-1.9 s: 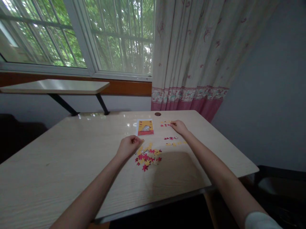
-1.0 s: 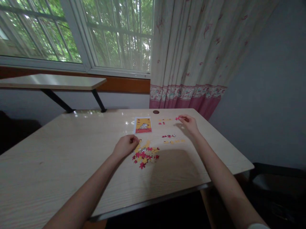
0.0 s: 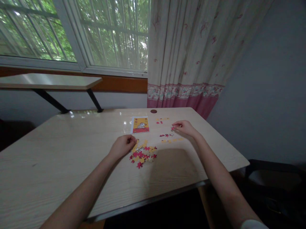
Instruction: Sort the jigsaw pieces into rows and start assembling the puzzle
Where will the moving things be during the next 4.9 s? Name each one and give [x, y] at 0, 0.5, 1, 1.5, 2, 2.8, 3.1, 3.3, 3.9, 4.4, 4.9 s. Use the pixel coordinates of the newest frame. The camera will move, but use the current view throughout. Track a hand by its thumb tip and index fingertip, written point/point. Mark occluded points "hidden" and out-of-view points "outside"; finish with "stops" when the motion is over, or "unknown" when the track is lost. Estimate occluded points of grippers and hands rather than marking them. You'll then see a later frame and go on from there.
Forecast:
red jigsaw piece: [173, 128] [177, 133] stops
yellow jigsaw piece: hidden hidden [137, 142] [143, 141] [145, 141] [166, 122] [170, 119] [177, 121] [186, 138] stops
left hand: [137, 140]/[135, 143] [137, 140]/[135, 143] [137, 140]/[135, 144] [141, 139]/[141, 140] [145, 144]/[143, 137] [134, 140]/[135, 141] stops
right hand: [175, 128]/[172, 126] [179, 133]/[178, 134] [178, 134]/[177, 135] [155, 137]/[152, 133] [147, 146]/[145, 142] [169, 125]/[167, 121] [173, 122]/[171, 118] [180, 122]/[178, 121] [188, 139]/[186, 137] stops

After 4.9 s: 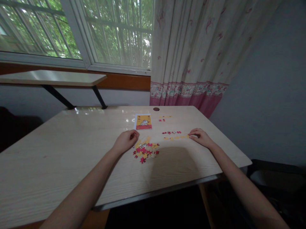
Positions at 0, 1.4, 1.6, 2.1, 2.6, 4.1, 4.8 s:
yellow jigsaw piece: [148, 139] [148, 139] [151, 138] [145, 135] [152, 127] [193, 135] [192, 135]
right hand: [190, 137]/[189, 135] [153, 140]/[152, 136] [152, 139]/[152, 136] [147, 135]/[146, 133] [153, 131]/[151, 125] [195, 137]/[193, 135] [195, 137]/[193, 134]

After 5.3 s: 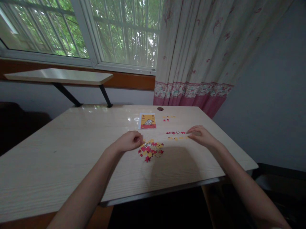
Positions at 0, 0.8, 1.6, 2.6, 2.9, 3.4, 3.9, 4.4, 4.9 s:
yellow jigsaw piece: [143, 141] [148, 133] [152, 137] [167, 123] [182, 112] [178, 117] stops
left hand: [142, 143]/[140, 144] [149, 135]/[148, 133] [152, 137]/[150, 136] [141, 135]/[142, 136] [141, 135]/[142, 136] [141, 136]/[142, 137] [141, 135]/[141, 136] [141, 135]/[142, 137] [144, 136]/[144, 138]
right hand: [190, 136]/[188, 134] [154, 138]/[152, 134] [152, 141]/[152, 136] [170, 125]/[169, 121] [182, 113]/[183, 112] [180, 118]/[180, 117] [180, 119]/[178, 118] [180, 118]/[178, 118] [165, 131]/[163, 131]

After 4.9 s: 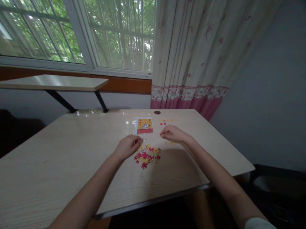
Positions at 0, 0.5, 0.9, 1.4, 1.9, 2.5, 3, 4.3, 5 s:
yellow jigsaw piece: [154, 148] [154, 149] [154, 148] [149, 142] [156, 134] [163, 130] [179, 115] [180, 120] [180, 120]
left hand: [141, 142]/[141, 143] [144, 144]/[144, 146] [146, 145]/[146, 147] [148, 142]/[149, 145] [145, 139]/[146, 140] [138, 140]/[138, 142] [138, 141]/[139, 143] [140, 141]/[143, 140] [143, 142]/[143, 144]
right hand: [163, 135]/[161, 135] [154, 152]/[153, 150] [154, 150]/[154, 148] [151, 144]/[150, 141] [158, 137]/[157, 134] [166, 131]/[164, 128] [180, 118]/[180, 116] [159, 132]/[156, 130] [150, 144]/[151, 140]

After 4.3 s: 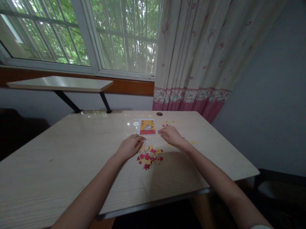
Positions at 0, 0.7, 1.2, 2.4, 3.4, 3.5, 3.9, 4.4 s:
white jigsaw piece: [147, 141] [150, 143] [150, 141] [154, 135] [177, 129] [182, 132] [188, 137] [187, 137]
right hand: [161, 133]/[158, 132] [152, 145]/[152, 142] [150, 142]/[151, 140] [156, 139]/[154, 134] [178, 130]/[177, 128] [184, 133]/[183, 131] [189, 139]/[187, 137] [189, 139]/[188, 137]

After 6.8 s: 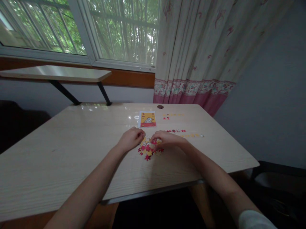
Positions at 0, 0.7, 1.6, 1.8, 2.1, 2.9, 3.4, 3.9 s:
yellow and white jigsaw piece: [151, 141] [150, 142] [151, 135] [150, 135] [150, 133] [157, 127] [163, 125] [172, 142]
left hand: [144, 135]/[144, 137] [145, 136]/[146, 137] [148, 135]/[149, 138] [149, 136]/[148, 137] [147, 137]/[147, 138] [143, 131]/[144, 133] [139, 131]/[139, 133] [139, 132]/[139, 133]
right hand: [155, 149]/[151, 144] [151, 145]/[151, 143] [153, 136]/[151, 136] [151, 138]/[151, 138] [151, 139]/[149, 134] [158, 131]/[156, 126] [165, 128]/[165, 123] [174, 145]/[173, 141]

